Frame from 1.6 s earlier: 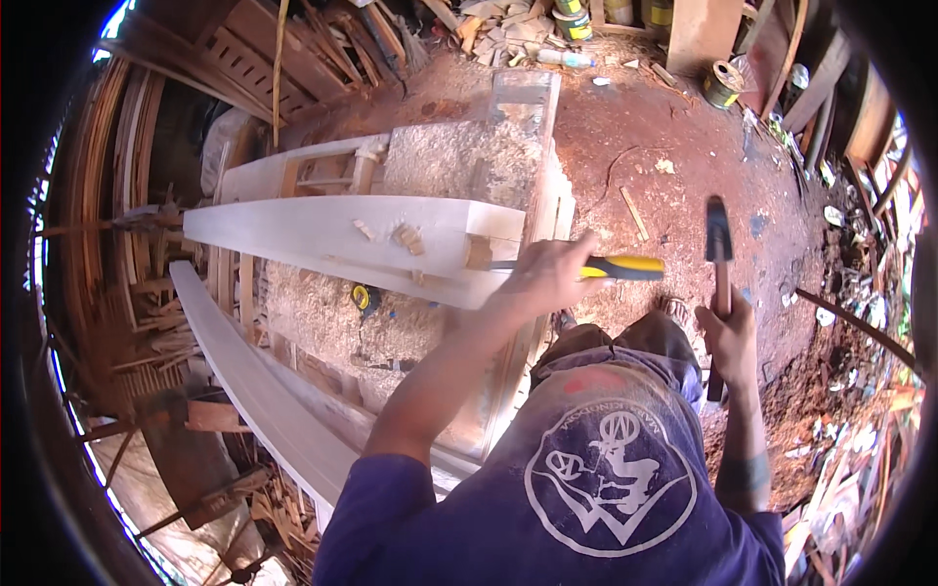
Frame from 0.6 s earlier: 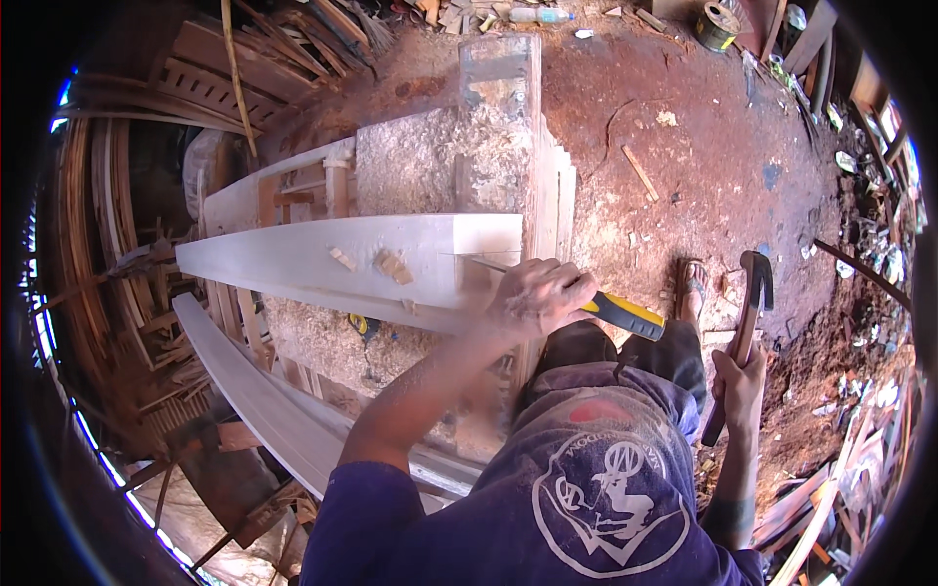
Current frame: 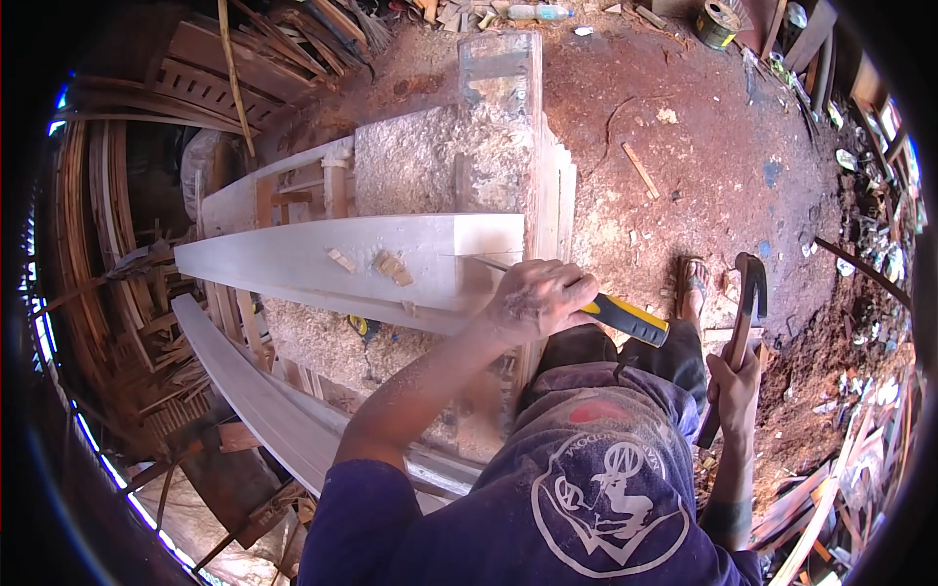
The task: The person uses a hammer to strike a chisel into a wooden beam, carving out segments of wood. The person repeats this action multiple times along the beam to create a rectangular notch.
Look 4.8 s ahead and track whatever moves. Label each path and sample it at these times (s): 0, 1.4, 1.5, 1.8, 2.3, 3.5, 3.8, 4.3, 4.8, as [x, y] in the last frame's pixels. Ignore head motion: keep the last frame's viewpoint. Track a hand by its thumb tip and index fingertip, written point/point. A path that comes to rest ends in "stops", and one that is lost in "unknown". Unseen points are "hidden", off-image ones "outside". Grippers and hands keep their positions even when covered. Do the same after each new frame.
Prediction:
chisel with yellow and black handle: [583, 300] [571, 297] [572, 293] [570, 283] [568, 276] [573, 289] stops
claw hammer with wooden handle: [737, 343] [703, 349] [728, 361] [703, 343] [703, 349] [751, 357] stops
left hand: [591, 322]/[585, 290] [578, 315]/[576, 282] [578, 314]/[575, 282] [577, 300]/[570, 271] [573, 291]/[562, 267] [582, 307]/[571, 284] stops
right hand: [713, 356]/[722, 362] [667, 369]/[676, 364] [674, 370]/[682, 366] [670, 369]/[675, 364] [668, 357]/[674, 354] [722, 359]/[724, 369] [720, 359]/[722, 366] stops

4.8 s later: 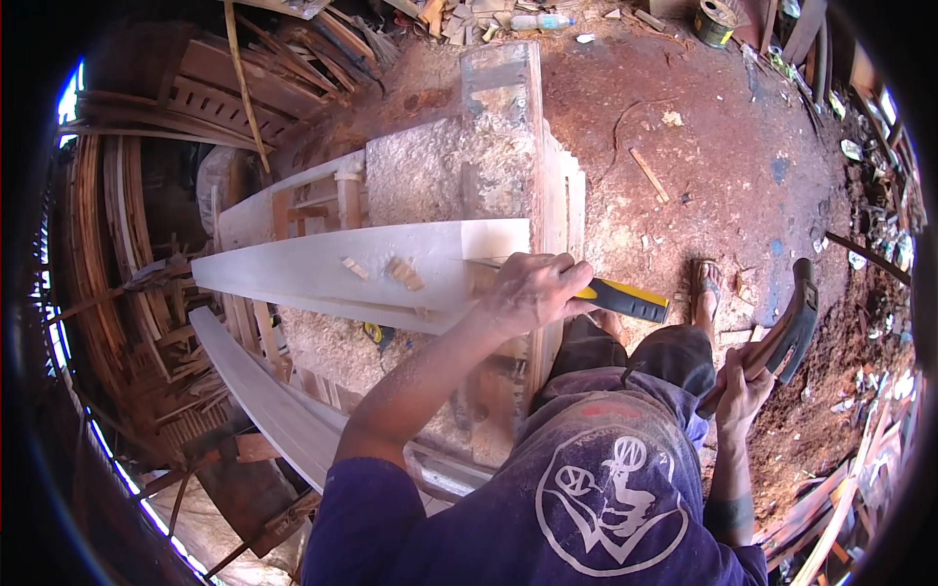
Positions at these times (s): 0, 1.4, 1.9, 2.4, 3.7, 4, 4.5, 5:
chisel with yellow and black handle: [582, 287] [540, 190] [602, 284] [601, 259] [598, 257] [589, 246] stops
claw hammer with wooden handle: [765, 349] [771, 334] [790, 298] [790, 343] [805, 354] [766, 325] [798, 328] [769, 323]
left hand: [586, 303]/[578, 279] [570, 203]/[547, 202] [606, 298]/[604, 279] [614, 280]/[609, 260] [600, 271]/[595, 248] [596, 263]/[588, 241] [592, 257]/[582, 240] [584, 262]/[579, 242]
right hand: [734, 351]/[735, 358] [735, 346]/[738, 353] [756, 315]/[761, 331] [765, 344]/[770, 350] [781, 336]/[774, 354] [744, 338]/[744, 343] [768, 324]/[767, 335] [726, 331]/[727, 348]

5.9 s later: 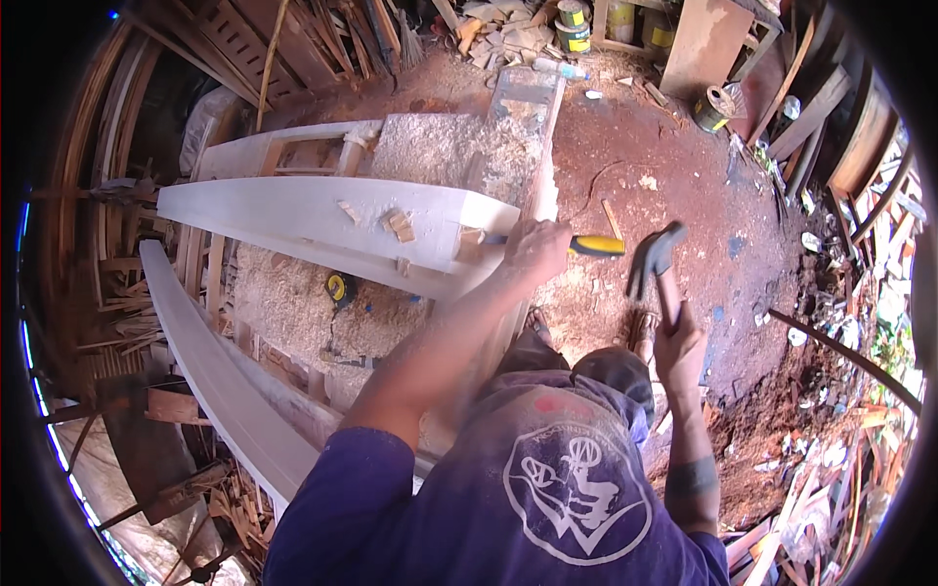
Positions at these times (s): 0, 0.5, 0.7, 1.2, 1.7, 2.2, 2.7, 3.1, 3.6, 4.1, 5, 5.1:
chisel with yellow and black handle: [560, 243] [556, 252] [475, 205] [411, 228] [409, 261] [418, 238] [430, 240] [416, 247] [419, 187] [420, 276] [447, 170] [410, 203]
claw hammer with wooden handle: [670, 302] [684, 320] [702, 339] [703, 317] [683, 257] [475, 265] [466, 200] [474, 211] [704, 165] [730, 237] [762, 279] [757, 293]
left hand: [558, 245]/[560, 240] [555, 259]/[562, 250] [509, 204]/[502, 208] [421, 194]/[428, 218] [412, 226]/[423, 243] [440, 210]/[423, 212] [430, 209]/[430, 207] [416, 220]/[414, 220] [437, 157]/[432, 178] [417, 245]/[416, 257] [480, 155]/[472, 170] [434, 173]/[430, 191]
right hand: [670, 315]/[670, 322] [677, 333]/[679, 334] [692, 343]/[694, 347] [692, 328]/[700, 332] [676, 281]/[694, 278] [491, 259]/[454, 234] [478, 221]/[442, 183] [532, 215]/[514, 188] [704, 201]/[712, 192] [710, 257]/[716, 250] [737, 286]/[743, 288] [733, 297]/[737, 303]

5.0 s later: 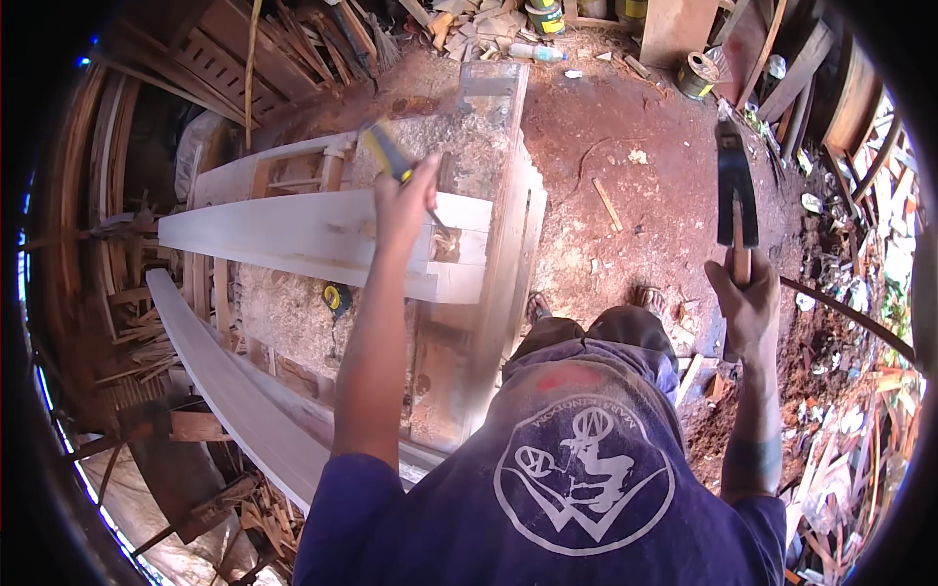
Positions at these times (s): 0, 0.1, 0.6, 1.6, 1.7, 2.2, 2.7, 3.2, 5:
chisel with yellow and black handle: [407, 179] [376, 217] [394, 242] [408, 223] [406, 223] [436, 310] [369, 257] [376, 265] [365, 193]
claw hammer with wooden handle: [740, 252] [738, 266] [699, 260] [467, 215] [436, 193] [625, 221] [653, 221] [596, 215] [497, 159]
left hand: [437, 159]/[432, 175] [394, 185]/[393, 203] [423, 229]/[411, 241] [440, 223]/[433, 220] [438, 233]/[438, 224] [449, 284]/[444, 286] [370, 224]/[381, 241] [362, 234]/[386, 247] [384, 165]/[392, 189]
right hand: [712, 263]/[721, 263] [712, 273]/[719, 278] [681, 278]/[692, 284] [509, 212]/[491, 178] [485, 207]/[473, 161] [630, 253]/[634, 240] [642, 243]/[664, 242] [605, 239]/[616, 226] [544, 187]/[527, 168]

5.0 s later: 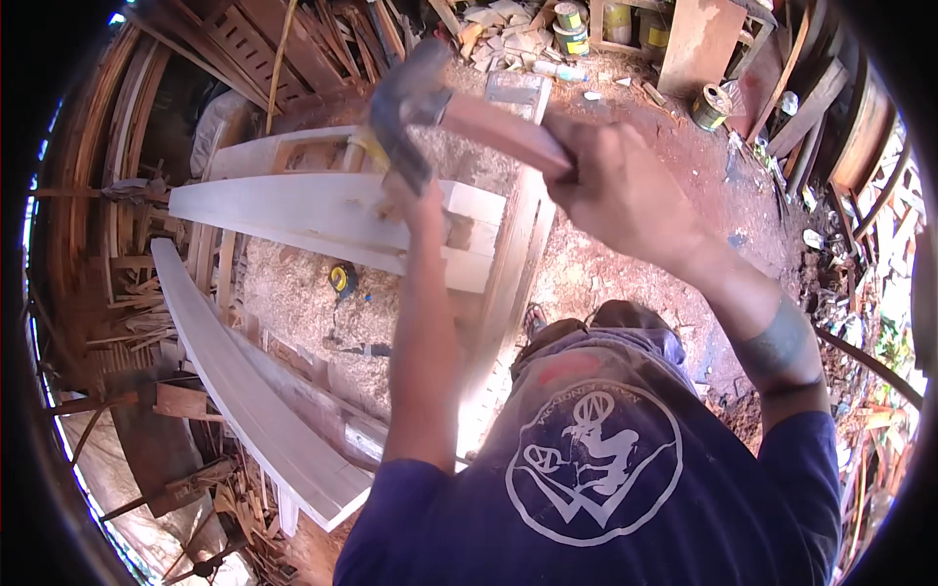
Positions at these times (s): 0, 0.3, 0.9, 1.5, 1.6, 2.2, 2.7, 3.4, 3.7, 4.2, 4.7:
chisel with yellow and black handle: [396, 176] [417, 185] [335, 234] [556, 266] [554, 265] [556, 257] [562, 251] [547, 247] [535, 240] [556, 263] [552, 266]
claw hammer with wooden handle: [531, 146] [637, 171] [702, 250] [695, 318] [694, 323] [694, 325] [670, 331] [722, 334] [634, 311] [689, 334] [692, 336]
left hand: [417, 152]/[421, 176] [420, 161]/[426, 183] [335, 200]/[340, 226] [567, 272]/[565, 262] [565, 272]/[563, 261] [566, 263]/[564, 254] [564, 256]/[567, 245] [548, 251]/[552, 241] [534, 240]/[538, 230] [563, 259]/[563, 251] [562, 271]/[563, 259]
right hand: [567, 173]/[554, 158] [652, 198]/[648, 186] [690, 265]/[700, 267] [676, 323]/[682, 330] [677, 326]/[683, 333] [670, 331]/[676, 338] [641, 335]/[645, 334] [697, 325]/[691, 333] [623, 325]/[624, 325] [667, 333]/[672, 344] [672, 335]/[676, 341]

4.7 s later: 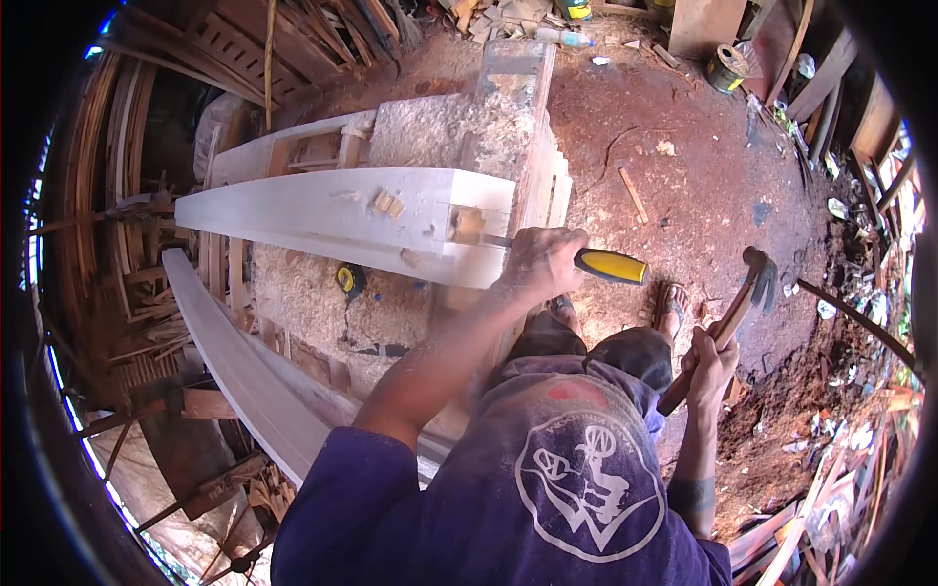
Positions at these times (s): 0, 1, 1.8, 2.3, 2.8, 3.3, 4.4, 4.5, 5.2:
chisel with yellow and black handle: [567, 256] [560, 247] [372, 206] [386, 218] [379, 213] [396, 218] [404, 235] [362, 241] [408, 231]
claw hammer with wooden handle: [724, 328] [730, 347] [704, 315] [706, 316] [708, 316] [697, 316] [469, 124] [325, 112] [590, 177]
left hand: [579, 262]/[579, 248] [562, 250]/[565, 241] [400, 194]/[398, 209] [417, 195]/[409, 217] [376, 187]/[381, 212] [428, 204]/[412, 221] [434, 228]/[436, 221] [425, 227]/[428, 224] [447, 216]/[438, 231]
right hand: [703, 328]/[707, 334] [689, 341]/[690, 338] [681, 321]/[686, 323] [687, 322]/[690, 329] [686, 319]/[689, 329] [676, 323]/[682, 329] [500, 142]/[497, 116] [480, 154]/[477, 127] [631, 213]/[627, 187]

